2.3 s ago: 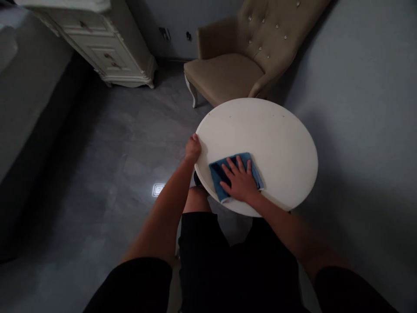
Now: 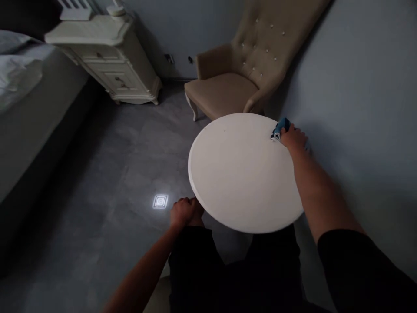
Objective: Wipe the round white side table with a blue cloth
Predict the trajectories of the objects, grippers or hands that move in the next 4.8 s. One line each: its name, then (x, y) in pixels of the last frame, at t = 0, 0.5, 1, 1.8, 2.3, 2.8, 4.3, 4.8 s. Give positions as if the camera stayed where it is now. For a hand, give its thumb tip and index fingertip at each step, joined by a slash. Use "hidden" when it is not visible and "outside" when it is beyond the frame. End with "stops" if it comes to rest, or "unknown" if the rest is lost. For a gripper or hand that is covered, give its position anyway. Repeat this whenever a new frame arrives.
folded blue cloth: (281, 130) (217, 125) (217, 212) (292, 140) (218, 126) (211, 209) (208, 130) (241, 165)
right hand: (283, 128)/(292, 126) (203, 125)/(208, 119) (208, 226)/(199, 208) (294, 139)/(302, 133) (206, 125)/(208, 120) (202, 223)/(192, 211) (195, 129)/(201, 123) (230, 167)/(233, 153)

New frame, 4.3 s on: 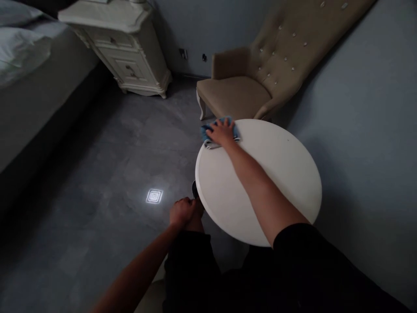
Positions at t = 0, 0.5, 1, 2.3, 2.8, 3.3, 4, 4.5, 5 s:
folded blue cloth: (220, 133) (252, 174) (284, 183) (219, 207) (274, 238) (256, 181) (240, 127) (210, 194) (281, 237)
right hand: (207, 130)/(213, 125) (241, 175)/(244, 160) (272, 176)/(283, 168) (203, 217)/(210, 195) (263, 245)/(266, 223) unknown

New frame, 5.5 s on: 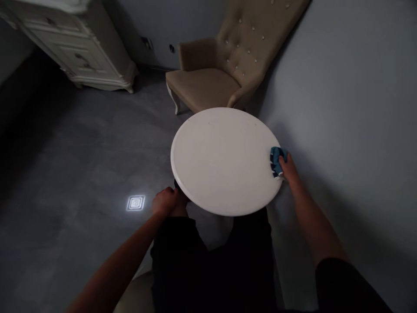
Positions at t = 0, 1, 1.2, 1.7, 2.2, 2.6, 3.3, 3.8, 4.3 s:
folded blue cloth: (228, 192) (179, 167) (199, 196) (266, 193) (238, 146) (222, 117) (207, 167) (209, 167) (214, 170)
left hand: (177, 188)/(174, 195) (166, 193)/(167, 196) (165, 194)/(166, 197) (173, 190)/(172, 194) (174, 189)/(174, 195) (174, 188)/(173, 194) (172, 191)/(171, 195) (173, 191)/(172, 194) (180, 194)/(178, 189)

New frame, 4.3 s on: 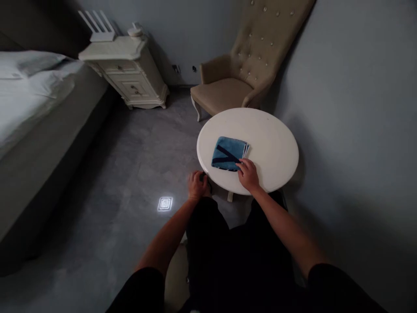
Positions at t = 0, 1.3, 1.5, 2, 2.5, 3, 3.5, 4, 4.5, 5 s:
folded blue cloth: (230, 154) (232, 156) (232, 156) (233, 156) (231, 158) (234, 158) (233, 158) (233, 157) (233, 162) (232, 163)
left hand: (205, 175)/(203, 171) (210, 163)/(214, 156) (210, 163)/(213, 157) (210, 162)/(213, 156) (211, 166)/(213, 158) (221, 171)/(229, 159) (226, 170)/(236, 159) (216, 167)/(216, 159) (211, 169)/(214, 166) (209, 169)/(208, 166)
right hand: (240, 169)/(235, 164) (240, 170)/(236, 168) (240, 167)/(241, 169) (235, 174)/(238, 174) (235, 174)/(239, 166) (245, 158)/(245, 160) (243, 148)/(243, 153) unknown

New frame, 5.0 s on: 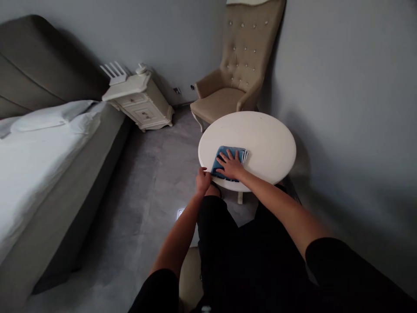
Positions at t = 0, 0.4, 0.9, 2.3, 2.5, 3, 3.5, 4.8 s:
folded blue cloth: (229, 163) (230, 167) (230, 168) (280, 163) (285, 148) (255, 117) (203, 135) (200, 149)
left hand: (209, 172)/(209, 169) (214, 171)/(209, 171) (214, 173)/(210, 176) (211, 181)/(208, 183) (209, 180)/(207, 185) (201, 179)/(202, 185) stops
right hand: (215, 169)/(216, 158) (224, 186)/(222, 172) (236, 185)/(233, 180) (266, 164)/(265, 155) (271, 143)/(275, 136) (243, 113)/(248, 109) (192, 139)/(193, 134) (188, 156)/(189, 148)

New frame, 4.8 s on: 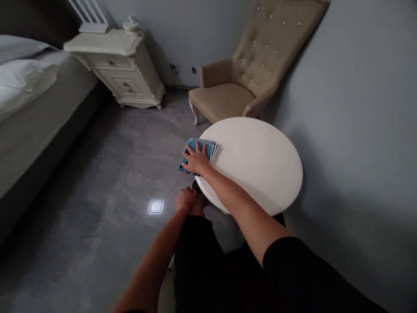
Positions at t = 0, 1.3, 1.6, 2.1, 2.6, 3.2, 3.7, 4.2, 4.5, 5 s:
folded blue cloth: (198, 156) (206, 174) (259, 181) (278, 177) (221, 191) (292, 191) (292, 166) (249, 123) (207, 135) (233, 201)
right hand: (182, 162)/(183, 150) (189, 183)/(189, 167) (245, 183)/(246, 168) (261, 172)/(267, 162) (207, 201)/(205, 185) (289, 184)/(299, 176) (288, 157)/(299, 151) (237, 116)/(246, 114) (192, 135)/(198, 132) (221, 217)/(213, 199)

